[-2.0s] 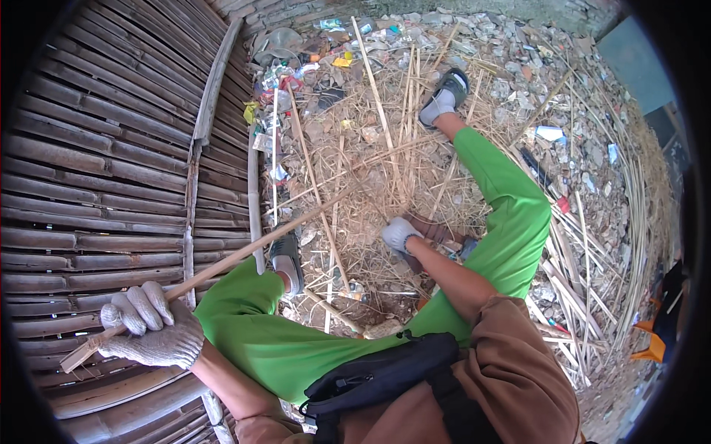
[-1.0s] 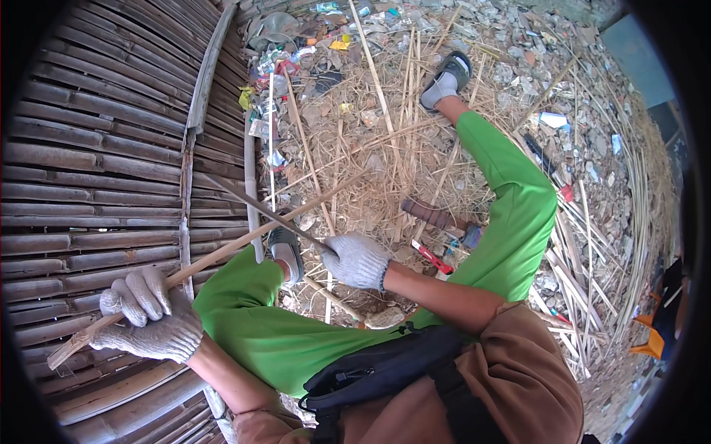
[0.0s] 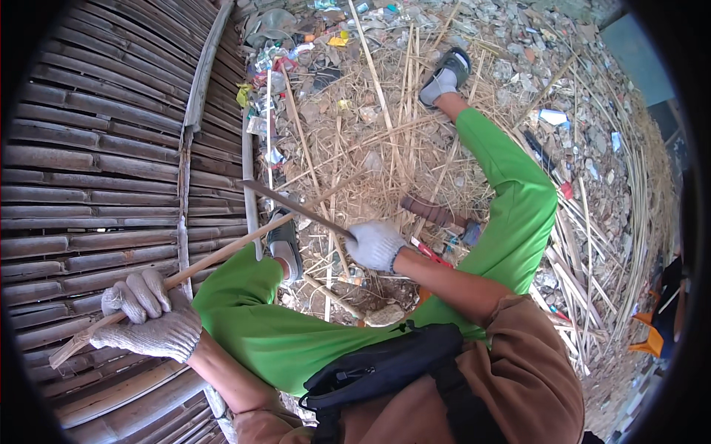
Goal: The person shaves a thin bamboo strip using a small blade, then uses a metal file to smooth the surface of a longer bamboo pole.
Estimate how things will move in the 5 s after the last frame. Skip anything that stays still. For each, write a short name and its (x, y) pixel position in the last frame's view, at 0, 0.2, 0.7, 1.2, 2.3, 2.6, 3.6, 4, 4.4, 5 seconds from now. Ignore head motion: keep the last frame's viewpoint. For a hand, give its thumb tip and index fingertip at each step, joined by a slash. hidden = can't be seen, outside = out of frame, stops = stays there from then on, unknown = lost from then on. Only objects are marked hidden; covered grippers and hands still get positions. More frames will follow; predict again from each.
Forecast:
long thin bamboo strip: (228, 250) (224, 253) (228, 253) (229, 252) (235, 256) (235, 262) (225, 268) (225, 273) (233, 271) (237, 268)
long metal knife: (302, 210) (307, 211) (302, 218) (286, 226) (363, 188) (310, 204) (349, 194) (338, 195) (356, 193) (310, 205)
left hand: (91, 344)/(118, 298) (91, 346)/(119, 304) (92, 341)/(122, 304) (93, 345)/(122, 309) (107, 370)/(143, 339) (111, 380)/(147, 351) (108, 372)/(140, 338) (111, 379)/(144, 347) (117, 372)/(153, 355) (139, 379)/(162, 366)
right hand: (350, 239)/(353, 238) (359, 237)/(363, 235) (358, 238)/(363, 238) (348, 241)/(353, 242) (384, 224)/(389, 225) (355, 237)/(358, 235) (377, 227)/(382, 228) (374, 227)/(378, 228) (378, 230)/(383, 230) (361, 235)/(366, 234)

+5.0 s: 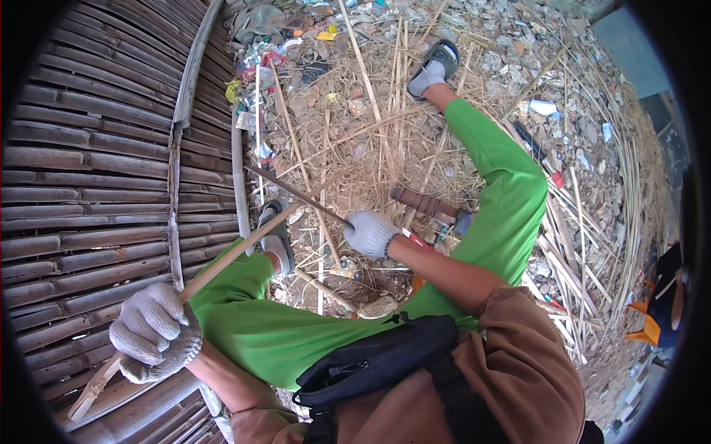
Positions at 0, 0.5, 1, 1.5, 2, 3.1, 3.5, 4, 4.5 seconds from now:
long thin bamboo strip: (229, 256) (240, 250) (208, 257) (206, 233) (212, 235) outside outside (266, 47) (338, 26)
long metal knife: (302, 198) (318, 191) (373, 188) (334, 183) (374, 186) (408, 254) (408, 254) hidden hidden
left hand: (130, 371)/(153, 359) (131, 373)/(151, 358) (115, 304)/(139, 297) (190, 229)/(195, 219) (196, 235)/(198, 224) (330, 1)/(308, 6) (372, 29)/(351, 25) (313, 100)/(306, 99) (318, 53)/(308, 39)
right hand: (354, 227)/(358, 227) (359, 224)/(363, 224) (387, 223)/(391, 224) (363, 222)/(368, 227) (388, 227)/(390, 225) (85, 317)/(74, 296) (195, 113)/(206, 100) (337, 143)/(344, 125) (278, 101)/(282, 109)

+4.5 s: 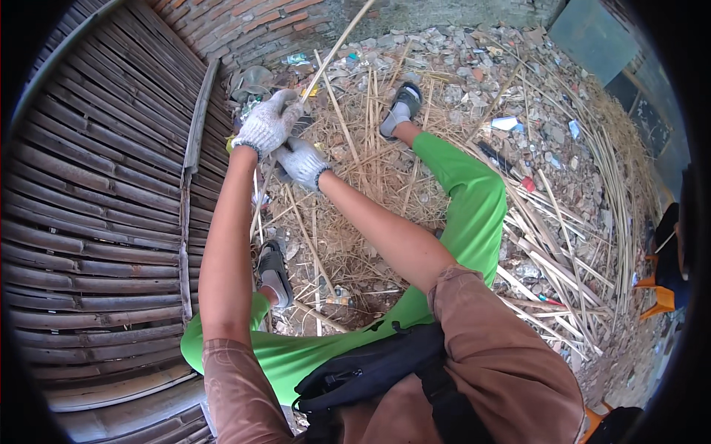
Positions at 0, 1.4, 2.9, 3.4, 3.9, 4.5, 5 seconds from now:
long thin bamboo strip: (311, 85) (188, 215) (190, 177) (197, 180) (198, 187) (194, 196) (194, 200)
long metal knife: hidden (360, 217) (232, 185) (303, 191) (316, 192) (215, 196) (244, 210)
left hand: (298, 107)/(291, 97) (105, 220)/(111, 202) (130, 166)/(142, 156) (135, 163)/(146, 156) (127, 173)/(141, 168) (135, 181)/(146, 183) (134, 186)/(148, 189)
right hand: (273, 146)/(276, 153) (382, 242)/(387, 235) (271, 230)/(277, 224) (332, 228)/(340, 232) (340, 222)/(349, 227) (270, 239)/(279, 238) (282, 239)/(293, 238)

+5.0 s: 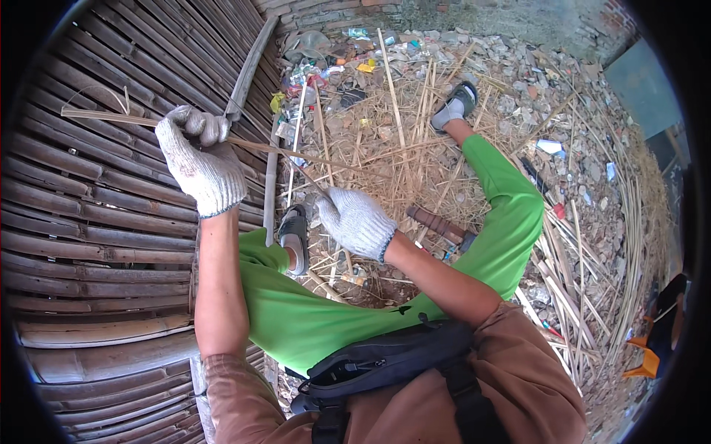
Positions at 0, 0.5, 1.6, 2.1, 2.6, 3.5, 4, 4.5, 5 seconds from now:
long thin bamboo strip: (239, 142) (237, 143) (245, 150) (250, 150) (257, 144) (262, 133) (261, 133) (257, 139) (248, 127)
long metal knife: (293, 163) (313, 163) (319, 169) (336, 171) (360, 173) (330, 168) (348, 170) (369, 188) (395, 197)
left hand: (173, 114)/(188, 121) (171, 118)/(186, 123) (158, 120)/(173, 125) (163, 126)/(182, 127) (162, 119)/(184, 121) (167, 102)/(184, 102) (164, 107)/(184, 101) (155, 115)/(181, 116) (171, 86)/(186, 117)
right hand: (319, 203)/(329, 205) (336, 207)/(346, 207) (350, 209)/(357, 211) (366, 211)/(372, 216) (384, 210)/(389, 214) (362, 212)/(370, 216) (366, 212)/(374, 215) (375, 215)/(381, 220) (396, 228)/(403, 234)

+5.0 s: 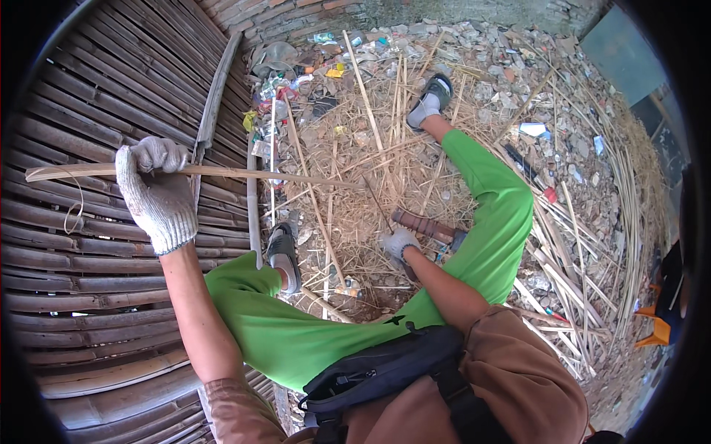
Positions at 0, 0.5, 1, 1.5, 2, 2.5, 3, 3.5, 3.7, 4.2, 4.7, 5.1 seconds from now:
long thin bamboo strip: (206, 171) (198, 188) (203, 189) (214, 178) (207, 192) (208, 196) (210, 190) (214, 185) (216, 181) (210, 181) (214, 179) (217, 173)
long metal knife: (379, 205) (216, 178) (285, 186) (228, 181) (246, 186) (260, 187) (294, 185) (308, 185) (233, 184) (244, 180) (259, 180) (354, 189)
left hand: (124, 143)/(144, 171) (121, 165)/(148, 201) (115, 170)/(134, 209) (126, 160)/(144, 199) (123, 183)/(147, 217) (125, 177)/(149, 214) (125, 174)/(146, 211) (122, 176)/(141, 211) (119, 168)/(138, 202) (120, 169)/(137, 204) (122, 170)/(137, 203) (123, 161)/(137, 195)
right hand: (384, 237)/(392, 241) (272, 230)/(285, 227) (314, 234)/(320, 232) (283, 239)/(287, 233) (300, 241)/(309, 238) (310, 229)/(319, 228) (333, 227)/(342, 229) (340, 224)/(349, 229) (290, 227)/(299, 226) (299, 219)/(310, 221) (309, 220)/(318, 222) (367, 225)/(376, 229)

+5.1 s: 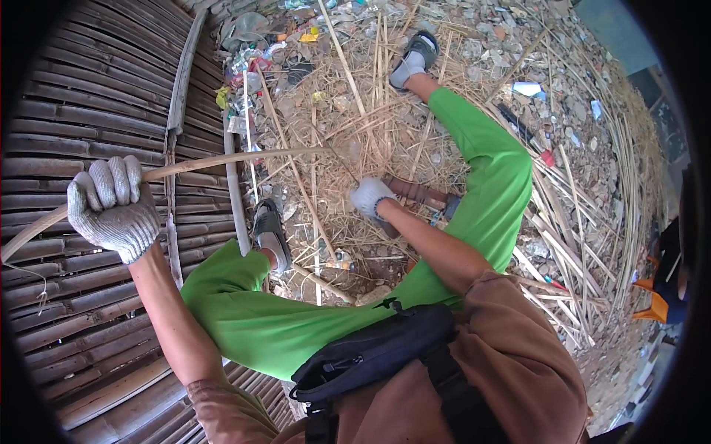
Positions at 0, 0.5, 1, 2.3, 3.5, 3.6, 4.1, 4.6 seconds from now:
long thin bamboo strip: (172, 169) (182, 176) (180, 181) (189, 169) (214, 101) (219, 99) (217, 102) (220, 115)
long metal knife: (337, 157) (347, 166) (296, 158) (328, 161) (346, 157) (340, 144) (350, 163) (356, 182)
left hand: (74, 183)/(96, 212) (77, 185)/(94, 213) (77, 190)/(94, 209) (76, 170)/(91, 196) (117, 57)/(139, 57) (124, 53)/(148, 54) (130, 51)/(141, 58) (137, 64)/(149, 71)
right hand: (353, 194)/(363, 197) (350, 198)/(357, 209) (314, 197)/(322, 199) (349, 198)/(355, 201) (357, 179)/(364, 186) (354, 178)/(362, 184) (363, 193)/(368, 199) (363, 207)/(369, 211)

